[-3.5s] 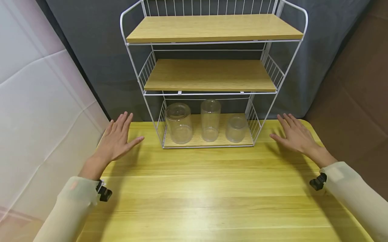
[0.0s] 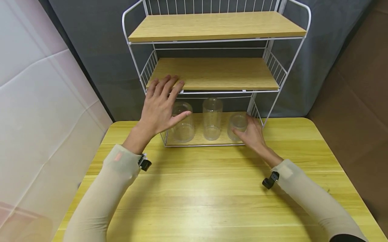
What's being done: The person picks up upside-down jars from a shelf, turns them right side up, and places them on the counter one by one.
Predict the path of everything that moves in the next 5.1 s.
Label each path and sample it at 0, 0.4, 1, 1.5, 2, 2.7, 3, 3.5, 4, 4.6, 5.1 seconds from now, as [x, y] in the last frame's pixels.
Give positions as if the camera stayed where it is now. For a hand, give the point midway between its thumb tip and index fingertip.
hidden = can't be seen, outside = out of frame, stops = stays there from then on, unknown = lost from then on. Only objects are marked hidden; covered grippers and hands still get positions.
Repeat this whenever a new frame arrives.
short clear plastic jar: [238, 128] [238, 130] [234, 136] [227, 142] [218, 141] [212, 136] [209, 141] [193, 150] [170, 156] [152, 161] [146, 163]
left hand: [179, 97] [179, 97] [179, 97] [179, 112] [196, 139] [198, 139] [194, 143] [181, 148] [161, 151] [144, 154] [139, 157]
right hand: [231, 121] [230, 124] [227, 131] [220, 136] [215, 134] [216, 131] [215, 136] [225, 127] [234, 101] [231, 94] [231, 95]

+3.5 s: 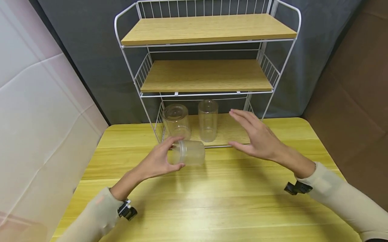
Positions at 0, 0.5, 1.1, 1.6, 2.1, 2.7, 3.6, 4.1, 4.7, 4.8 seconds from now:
short clear plastic jar: [189, 153] [166, 159] [147, 164] [141, 166] [140, 166] [137, 165] stops
left hand: [177, 151] [157, 154] [140, 158] [134, 161] [136, 161] [147, 147] [165, 123] [168, 114] stops
right hand: [220, 128] [228, 102] [226, 96] stops

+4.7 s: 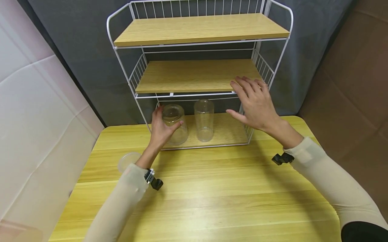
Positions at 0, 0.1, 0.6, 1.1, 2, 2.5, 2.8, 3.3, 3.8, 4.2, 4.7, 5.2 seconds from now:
large wide clear plastic jar: [175, 124] [175, 124] [175, 125] [176, 127] [182, 135] [188, 135] [193, 135] [204, 132] [212, 132] [219, 135] [227, 136] [240, 143]
left hand: [165, 114] [165, 114] [165, 115] [166, 116] [166, 124] [170, 126] [172, 125] [175, 124] [180, 126] [186, 134] [177, 127] [163, 104]

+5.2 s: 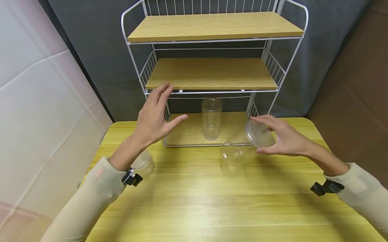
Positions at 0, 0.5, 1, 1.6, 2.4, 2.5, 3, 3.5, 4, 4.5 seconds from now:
large wide clear plastic jar: [247, 143] [262, 150] [270, 150] [273, 149] stops
left hand: [173, 101] [174, 93] stops
right hand: [244, 135] [254, 141] [260, 143] [264, 143] [247, 132] [242, 130] [222, 122] [212, 114] [207, 112] [205, 111]

